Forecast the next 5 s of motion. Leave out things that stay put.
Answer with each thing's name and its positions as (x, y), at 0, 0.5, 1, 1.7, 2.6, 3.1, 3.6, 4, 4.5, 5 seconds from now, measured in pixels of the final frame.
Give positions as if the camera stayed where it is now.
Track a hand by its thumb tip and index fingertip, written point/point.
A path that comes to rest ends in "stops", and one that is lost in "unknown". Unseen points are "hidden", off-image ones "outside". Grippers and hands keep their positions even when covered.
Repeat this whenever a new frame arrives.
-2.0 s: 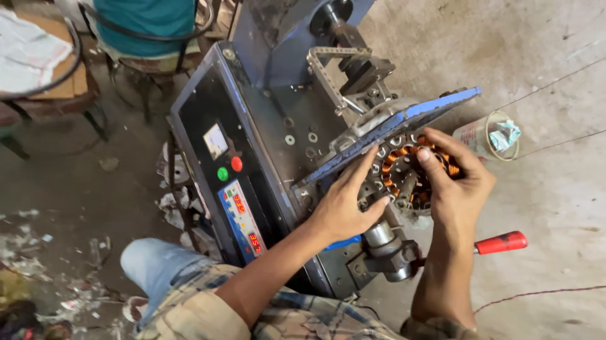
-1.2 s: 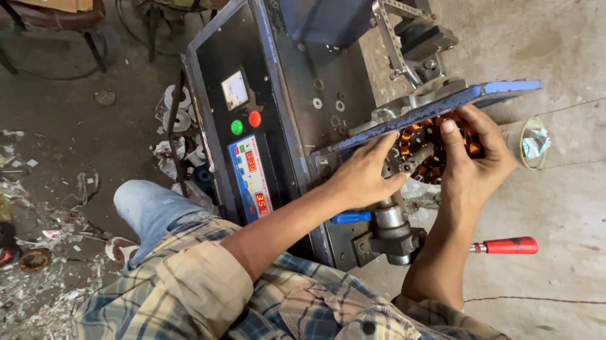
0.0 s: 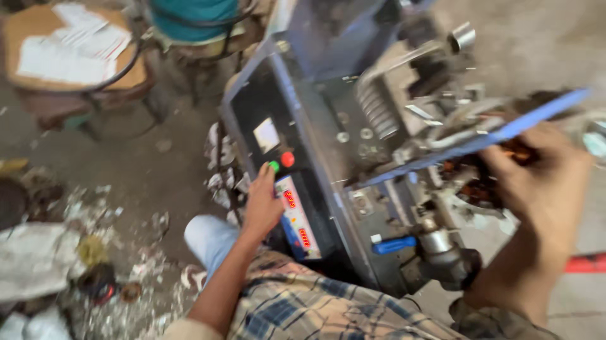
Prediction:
copper-wound fan stator with shaft: (485, 172) (484, 178) (479, 176) (470, 171) (473, 168) (475, 169) (463, 168) (472, 168) (476, 161) (475, 163)
left hand: (276, 203)/(269, 168) (315, 184)/(327, 174) (425, 165)/(436, 158) (434, 177)/(447, 154) (425, 163)/(452, 143) (427, 168)/(466, 138) (441, 149)/(443, 150) (440, 141)/(449, 127) (442, 134)/(460, 124) (448, 133)/(460, 130)
right hand: (483, 138)/(496, 129) (478, 150)/(492, 126) (479, 149)/(490, 128) (473, 147)/(482, 131) (471, 146)/(480, 126) (473, 146)/(483, 131) (480, 148)/(491, 127) (484, 153)/(497, 133) (486, 149)/(504, 124) (488, 150)/(505, 126)

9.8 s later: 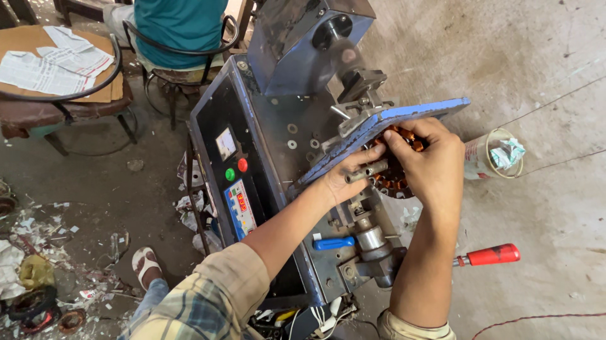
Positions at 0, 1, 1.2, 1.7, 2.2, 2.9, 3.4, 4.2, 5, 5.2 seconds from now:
left hand: (379, 147)/(385, 139) (378, 151)/(386, 135) (362, 154)/(379, 133) (379, 150)/(382, 142) (375, 144)/(379, 138) (373, 143)/(378, 137) (375, 146)/(379, 138) (365, 150)/(372, 139) (345, 234)/(361, 228) (383, 14)/(391, 23)
right hand: (391, 134)/(398, 122) (390, 135)/(393, 122) (389, 135)/(397, 125) (390, 135)/(397, 125) (389, 136)/(397, 125) (389, 136)/(398, 123) (389, 135)/(396, 124) (385, 137)/(392, 124) (379, 140)/(385, 130) (380, 139)/(384, 126)

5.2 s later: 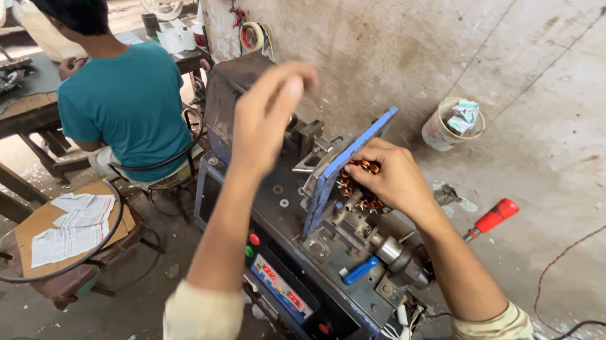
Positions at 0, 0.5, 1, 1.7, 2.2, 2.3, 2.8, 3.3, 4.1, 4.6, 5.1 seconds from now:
copper-wound fan stator with shaft: (364, 185) (364, 189) (362, 188) (373, 198) (366, 203) (371, 206) (396, 209) (381, 191) (373, 184) stops
left hand: (293, 97)/(304, 92) (257, 130)/(271, 149) (363, 206)/(332, 174) (370, 219)/(350, 185) (370, 219)/(354, 185) (371, 231)/(360, 187) (378, 204)/(391, 185) (341, 182)/(352, 167) (343, 173)/(346, 161) (340, 171)/(345, 158) (283, 267)/(272, 259)
right hand: (351, 169)/(348, 157) (349, 171)/(348, 157) (351, 172)/(347, 158) (373, 197)/(375, 161) (365, 196)/(363, 184) (373, 196)/(370, 185) (399, 197)/(396, 185) (373, 172)/(370, 161) (362, 166)/(360, 156) (356, 160)/(358, 150) (355, 158)/(359, 150)

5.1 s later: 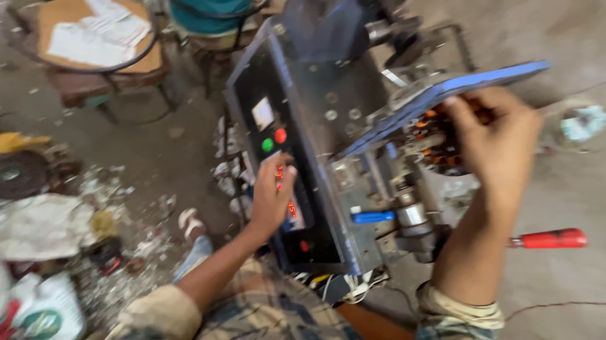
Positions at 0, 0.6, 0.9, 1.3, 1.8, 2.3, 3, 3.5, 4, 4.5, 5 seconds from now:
copper-wound fan stator with shaft: (449, 138) (442, 141) (445, 142) (443, 139) (444, 139) (443, 140) (442, 140) (443, 140) (441, 138) (438, 140) (438, 132)
left hand: (294, 175)/(286, 163) (276, 184)/(262, 164) (306, 176)/(311, 169) (406, 131)/(417, 120) (424, 117)/(426, 107) (422, 128)/(424, 114) (419, 125)/(422, 112) (421, 114)/(423, 107) (407, 125)/(420, 108) (413, 118)/(420, 110) (420, 110)/(426, 110)

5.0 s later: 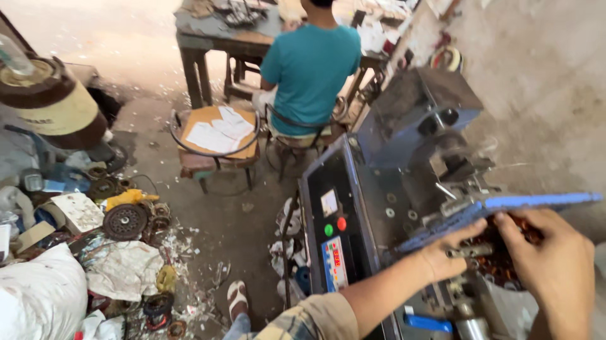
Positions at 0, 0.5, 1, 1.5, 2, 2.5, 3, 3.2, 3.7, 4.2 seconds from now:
copper-wound fan stator with shaft: (502, 249) (500, 240) (491, 243) (479, 245) (482, 253) stops
left hand: (481, 225)/(488, 226) (477, 223)/(487, 220) (473, 221)/(481, 220) (456, 217)/(480, 215) (457, 226)/(471, 219) stops
right hand: (505, 219)/(517, 217) (502, 212)/(511, 210) (496, 213)/(503, 206) (498, 222)/(499, 210) (498, 228)/(501, 216) stops

